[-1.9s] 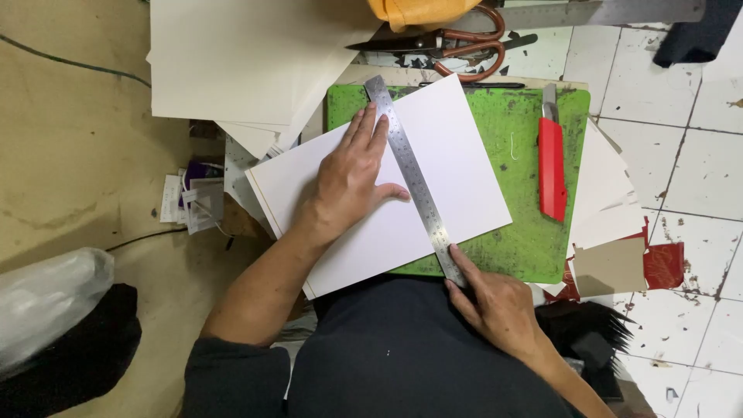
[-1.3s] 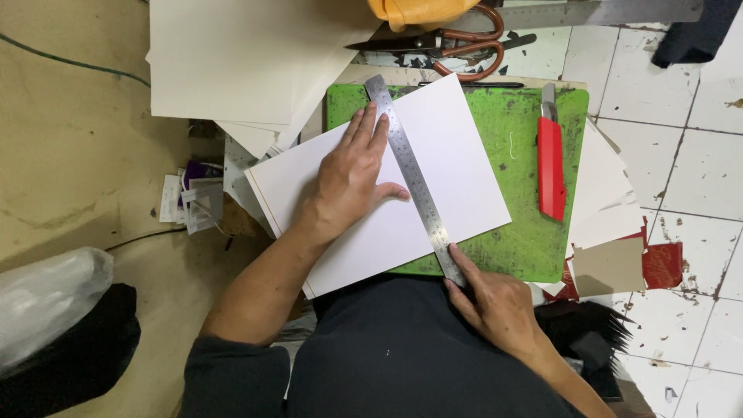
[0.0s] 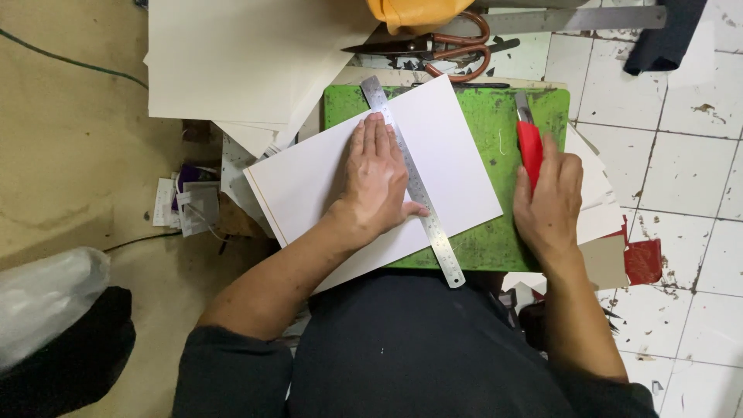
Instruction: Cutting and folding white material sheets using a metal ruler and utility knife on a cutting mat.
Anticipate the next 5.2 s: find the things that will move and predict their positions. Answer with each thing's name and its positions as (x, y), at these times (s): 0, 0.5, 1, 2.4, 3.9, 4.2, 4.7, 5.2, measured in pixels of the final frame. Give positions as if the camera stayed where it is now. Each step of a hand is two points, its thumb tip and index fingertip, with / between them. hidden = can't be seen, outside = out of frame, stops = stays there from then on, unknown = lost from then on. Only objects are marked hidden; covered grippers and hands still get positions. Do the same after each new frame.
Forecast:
red utility knife: (532, 153) (460, 266) (448, 264) stops
right hand: (525, 169)/(546, 136) (445, 277)/(458, 240) (450, 281)/(449, 244) (447, 282)/(447, 240) stops

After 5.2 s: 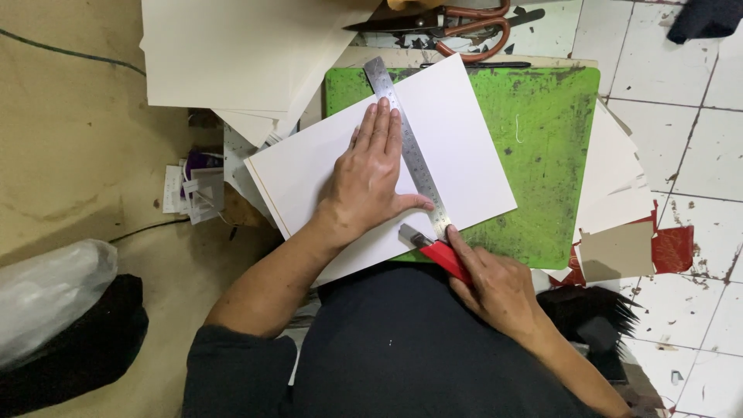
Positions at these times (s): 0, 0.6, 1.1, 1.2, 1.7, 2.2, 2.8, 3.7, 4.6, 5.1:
red utility knife: (447, 259) (447, 258) (447, 259) (447, 259) (447, 259) (447, 259) (453, 267) (453, 268) (453, 267) (466, 266)
left hand: (437, 213)/(397, 116) (428, 200)/(387, 111) (429, 199)/(388, 109) (429, 199)/(388, 109) (428, 199)/(388, 110) (430, 198)/(388, 110) (430, 200)/(389, 110) (431, 198)/(388, 104) stops
right hand: (455, 277)/(450, 232) (456, 277)/(449, 231) (455, 277)/(448, 231) (455, 277)/(448, 231) (455, 278)/(448, 231) (455, 277)/(449, 230) (459, 281)/(458, 240) stops

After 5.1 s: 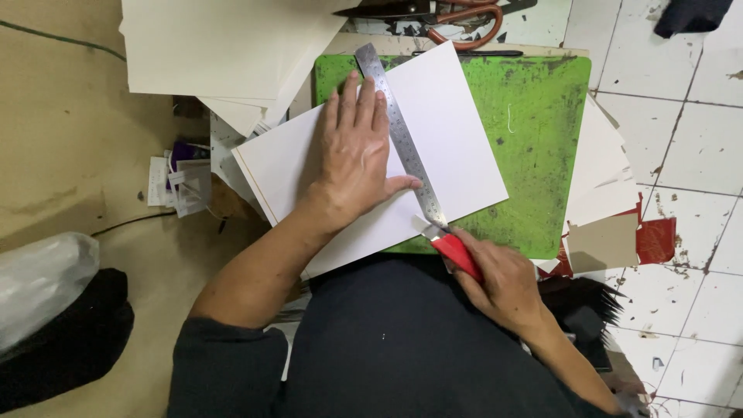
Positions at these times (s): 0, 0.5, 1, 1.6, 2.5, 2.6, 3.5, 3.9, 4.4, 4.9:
red utility knife: (460, 255) (448, 156) (405, 104) (412, 126) (489, 265) (502, 222) (402, 102) (443, 197) (475, 266) (411, 112)
left hand: (427, 184)/(380, 89) (419, 190)/(384, 108) (396, 162)/(384, 104) (407, 171)/(386, 104) (422, 186)/(389, 101) (423, 187)/(390, 102) (414, 183)/(387, 105) (419, 186)/(386, 105) (422, 187)/(387, 103) (416, 186)/(386, 105)
right hand: (455, 268)/(457, 229) (456, 189)/(452, 144) (420, 146)/(411, 91) (434, 165)/(412, 117) (513, 325)/(492, 258) (507, 284)/(515, 220) (421, 136)/(402, 93) (464, 252)/(446, 194) (501, 331)/(479, 261) (428, 149)/(413, 106)

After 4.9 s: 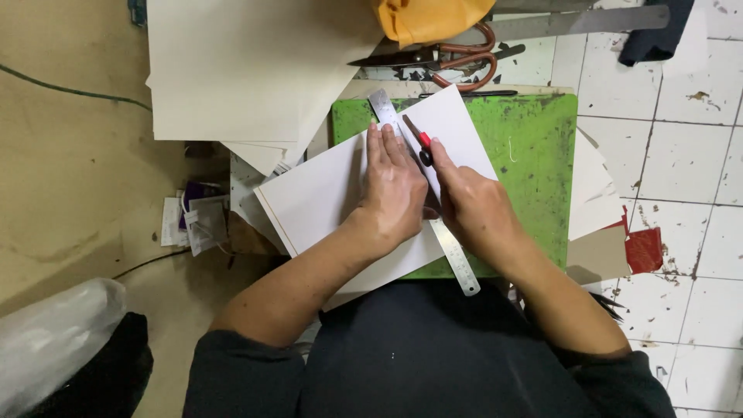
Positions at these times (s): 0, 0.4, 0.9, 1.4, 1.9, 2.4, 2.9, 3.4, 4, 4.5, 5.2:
red utility knife: (430, 150) (420, 140) (454, 214) (493, 284) (426, 143) (423, 150) (476, 265) (498, 245) (415, 136) (466, 244) (460, 184)
left hand: (431, 215)/(401, 143) (420, 204)/(401, 142) (435, 215)/(401, 140) (434, 214)/(401, 140) (431, 212)/(400, 142) (427, 211)/(401, 141) (434, 216)/(401, 140) stops
right hand: (447, 181)/(432, 145) (438, 181)/(421, 135) (480, 261)/(457, 210) (532, 353)/(495, 279) (444, 174)/(429, 136) (432, 195)/(421, 144) (495, 319)/(479, 262) (523, 308)/(507, 238) (436, 176)/(416, 133) (489, 296)/(467, 242) (480, 223)/(463, 177)

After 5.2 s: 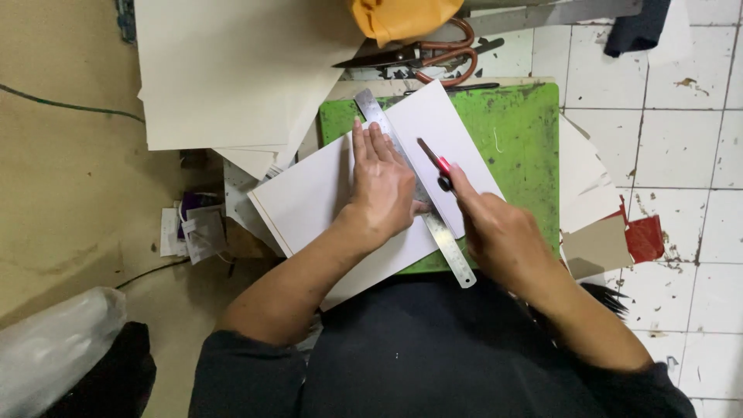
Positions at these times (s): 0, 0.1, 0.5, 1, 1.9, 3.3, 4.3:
red utility knife: (448, 174) (422, 147) (406, 137) (470, 256) (400, 128) (400, 134) (480, 145)
left hand: (426, 211)/(389, 143) (427, 209)/(387, 140) (422, 207)/(389, 140) (427, 208)/(388, 140) (422, 209)/(386, 140) (405, 198)/(386, 139) (429, 212)/(387, 144)
right hand: (470, 212)/(451, 167) (442, 176)/(422, 138) (426, 180)/(404, 134) (494, 308)/(473, 255) (422, 167)/(401, 122) (423, 177)/(403, 130) (472, 174)/(484, 160)

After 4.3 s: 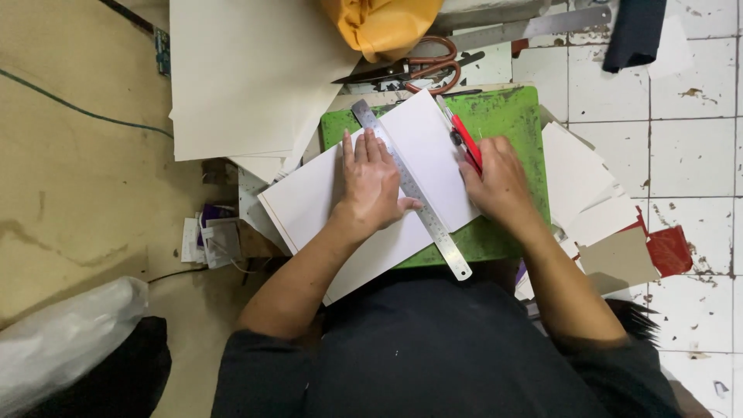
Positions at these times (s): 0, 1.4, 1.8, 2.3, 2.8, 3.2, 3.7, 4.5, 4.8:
short steel ruler: (412, 190) (390, 189) (384, 192) (376, 180) (372, 175) (374, 179) (406, 137) (380, 80) (380, 80)
red utility knife: (468, 143) (462, 158) (482, 159) stops
stack of white sheets with orange line: (375, 200) (350, 210) (353, 213) (352, 213) (350, 212) (350, 213) (352, 215) (371, 184) (371, 181)
white sheet offcut strips: (441, 157) (487, 150) stops
left hand: (422, 204)/(380, 143) (392, 213)/(380, 165) (381, 156)/(353, 128) (374, 147)/(352, 126) (373, 142)/(355, 123) (374, 144)/(357, 122) (345, 167)/(319, 148) (355, 119)/(340, 120) (355, 115)/(342, 117)
right hand: (461, 169)/(473, 156) (461, 173)/(473, 147) (401, 189)/(403, 160) (399, 182)/(398, 154) (385, 164)/(384, 134) (389, 160)/(388, 133) (438, 187)/(430, 160) (432, 137)/(440, 111) (433, 134)/(441, 104)

